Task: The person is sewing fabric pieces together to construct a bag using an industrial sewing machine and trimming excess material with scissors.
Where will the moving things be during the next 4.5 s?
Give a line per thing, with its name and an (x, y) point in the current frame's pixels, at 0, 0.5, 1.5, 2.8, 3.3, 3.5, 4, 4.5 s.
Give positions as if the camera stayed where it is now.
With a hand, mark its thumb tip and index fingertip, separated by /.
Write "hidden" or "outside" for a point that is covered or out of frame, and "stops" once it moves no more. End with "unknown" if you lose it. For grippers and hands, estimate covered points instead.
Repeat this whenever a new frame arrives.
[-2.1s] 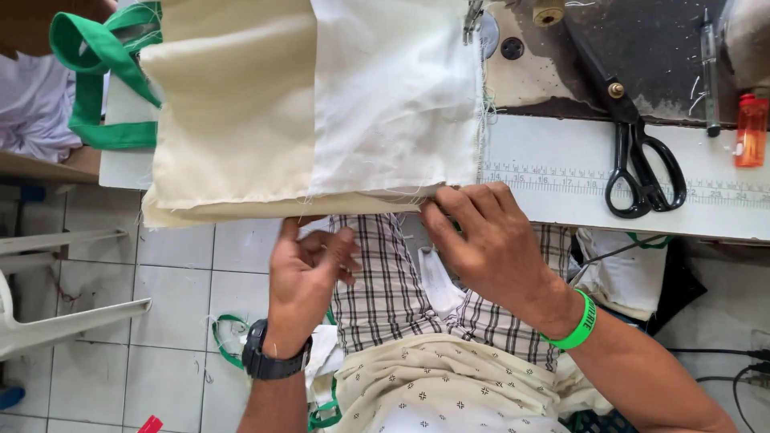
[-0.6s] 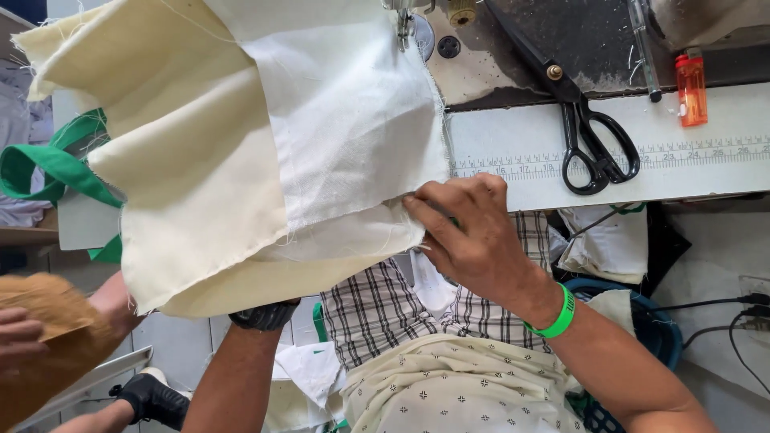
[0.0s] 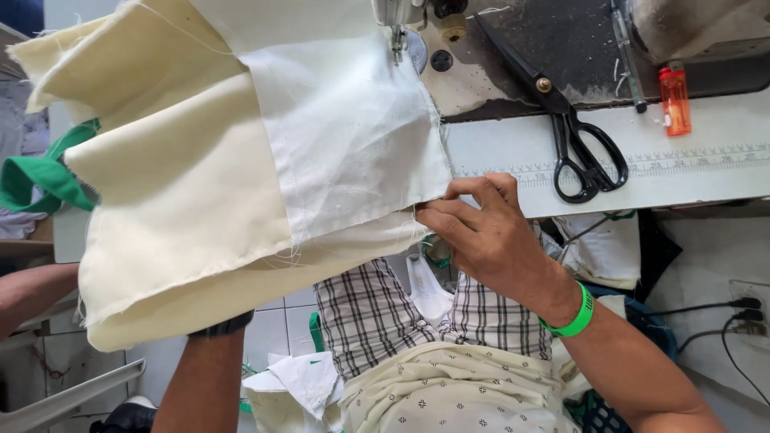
cream and white fabric bag with green straps: (265, 138) (241, 115) (244, 117) (246, 99) (238, 102) (238, 108) (239, 105) (232, 101)
left hand: (297, 179)/(272, 154) (273, 121)/(238, 82) unknown
right hand: (433, 223)/(417, 220) (410, 225)/(391, 226) (411, 218)/(383, 218) (408, 214)/(392, 220) (409, 217)/(391, 214) (409, 215)/(393, 217) (403, 221)/(391, 219) (409, 216)/(396, 217)

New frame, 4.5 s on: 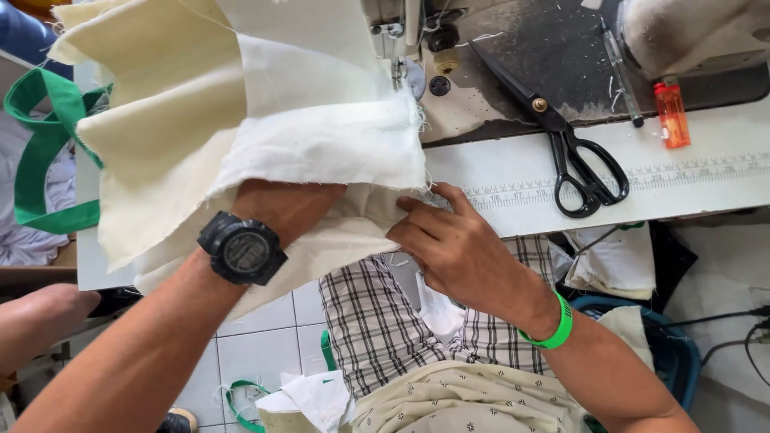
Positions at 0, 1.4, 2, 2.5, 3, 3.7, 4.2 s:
cream and white fabric bag with green straps: (241, 132) (239, 126) (248, 117) (253, 130) (255, 132) (258, 147) (258, 139)
left hand: (314, 165)/(324, 140) (347, 171)/(347, 157) (403, 196)/(396, 183) (402, 223)/(444, 152) (378, 202)/(383, 201) (398, 222)/(410, 199) (396, 188)/(410, 163)
right hand: (411, 235)/(399, 236) (411, 225)/(399, 224) (405, 241)/(410, 238) (427, 248)/(424, 244) (417, 236)/(412, 237) (418, 238)/(406, 234) (413, 239)/(405, 239)

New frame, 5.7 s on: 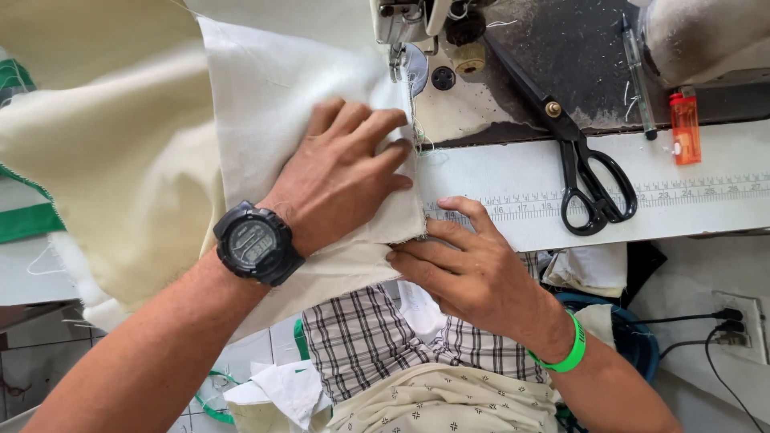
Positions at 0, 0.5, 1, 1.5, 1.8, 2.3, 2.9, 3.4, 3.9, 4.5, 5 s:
cream and white fabric bag with green straps: (217, 138) (215, 130) (215, 121) (214, 106) (217, 122) (215, 137) (217, 134) (213, 137) (228, 129) (238, 124) (246, 134)
left hand: (411, 184)/(405, 152) (409, 181)/(398, 147) (407, 175)/(395, 147) (403, 150)/(391, 125) (388, 150)/(389, 155) (376, 194)/(386, 180) (396, 196)/(396, 179) (394, 283)/(381, 259) (373, 217)/(340, 187) (311, 200)/(341, 182) (292, 221)/(319, 205)
right hand: (403, 263)/(392, 257) (398, 256)/(383, 248) (392, 250)/(380, 243) (385, 222)/(377, 215) (389, 226)/(382, 218) (397, 227)/(394, 215) (404, 226)/(400, 218) (386, 218)/(387, 221) (421, 226)/(416, 213) (415, 241)/(413, 237) (415, 227)/(416, 236)

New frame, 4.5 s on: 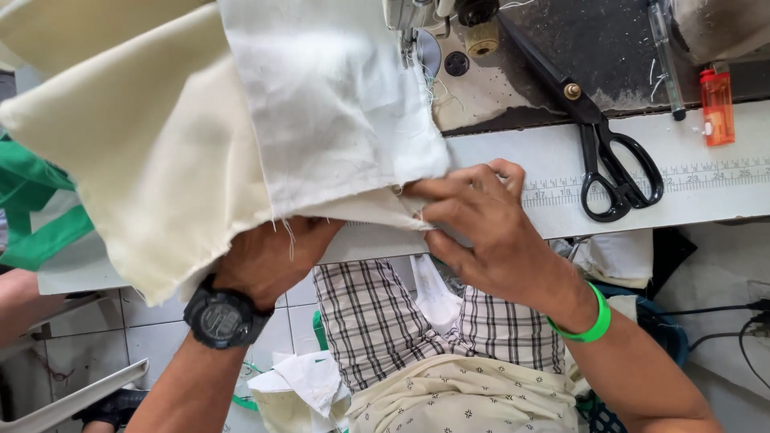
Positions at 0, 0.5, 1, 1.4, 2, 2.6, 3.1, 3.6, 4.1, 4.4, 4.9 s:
cream and white fabric bag with green straps: (249, 114) (257, 124) (249, 130) (241, 126) (241, 120) (239, 119) (246, 123) (243, 128) (240, 129) (245, 134) (259, 133)
left hand: (322, 189)/(351, 170) (305, 210)/(331, 194) (422, 206)/(433, 171) (375, 195)/(390, 186) (398, 186)/(403, 189) (402, 185)/(415, 179) (417, 176)/(416, 185) (393, 204)/(408, 197) (393, 215)/(404, 209) (393, 177)/(399, 169) (400, 192)/(424, 177)
right hand: (427, 227)/(425, 224) (426, 214)/(427, 222) (433, 225)/(441, 235) (418, 218)/(416, 213) (426, 214)/(419, 217) (426, 217)/(420, 214) (432, 217)/(428, 213) (431, 216)/(427, 212) (423, 219)/(422, 217) (423, 222)/(421, 219) (443, 211)/(442, 219)

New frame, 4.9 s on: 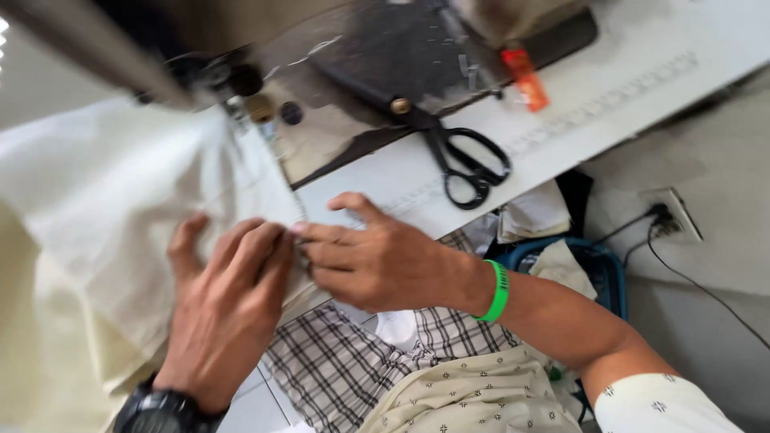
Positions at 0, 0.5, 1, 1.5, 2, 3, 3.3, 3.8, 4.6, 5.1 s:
cream and white fabric bag with green straps: (72, 277) (202, 187) (203, 192) (103, 291) (112, 294) (95, 283) (95, 281) (98, 287) (94, 273) (81, 259)
clear pen with black tip: (472, 51) (463, 32) (473, 84) (485, 146) (411, 159) (347, 213) (386, 187) (330, 184) (325, 195) (450, 71)
left hand: (274, 261)/(289, 239) (291, 233)/(297, 242) (278, 231)/(281, 236) (274, 226)/(280, 237) (267, 218)/(275, 243) (279, 236)/(276, 247) (279, 241)/(278, 250) (279, 241)/(274, 256) (288, 247)/(284, 253) (301, 245)/(294, 249)
right hand: (311, 269)/(319, 273) (484, 73)/(476, 61) (454, 106)/(430, 59) (461, 154)/(464, 146) (365, 170)/(372, 173) (316, 222)/(311, 212) (333, 194)/(322, 199) (261, 201)/(296, 217) (263, 213)/(296, 231) (431, 118)/(472, 76)

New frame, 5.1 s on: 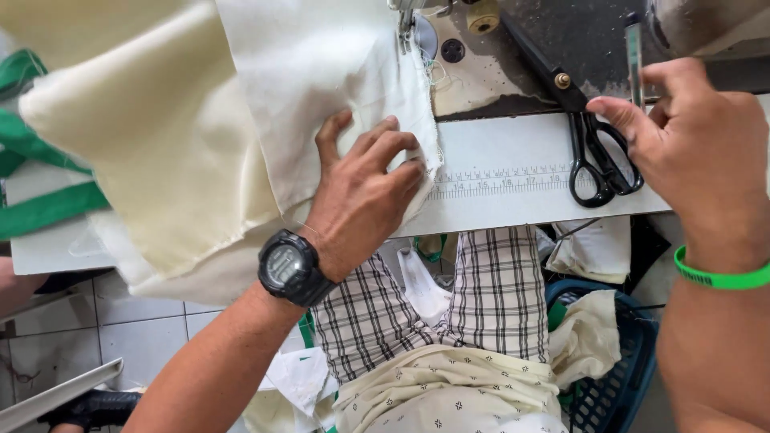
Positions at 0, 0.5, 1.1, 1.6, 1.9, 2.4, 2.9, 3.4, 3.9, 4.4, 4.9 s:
cream and white fabric bag with green straps: (247, 111) (246, 114) (241, 90) (241, 95) (240, 97) (229, 85) (232, 43) (229, 35) (233, 36) (232, 54) (233, 50)
left hand: (422, 180)/(417, 180) (414, 184)/(419, 170) (417, 167)/(415, 166) (407, 184)/(417, 173) (408, 174)/(413, 177) (405, 131)/(390, 77) (412, 127)/(399, 75) (410, 114)/(397, 58) (405, 92)/(394, 51) (411, 114)/(399, 119) (414, 110)/(407, 115)
right hand: (588, 111)/(653, 83) (504, 176)/(505, 175) (426, 179)/(434, 175) (429, 178)/(437, 177) (432, 178)/(434, 173) (418, 175)/(419, 178) (421, 169)/(422, 167) (415, 152)/(422, 148) (421, 130)/(424, 128) (430, 145)/(429, 130) (431, 142)/(432, 129)

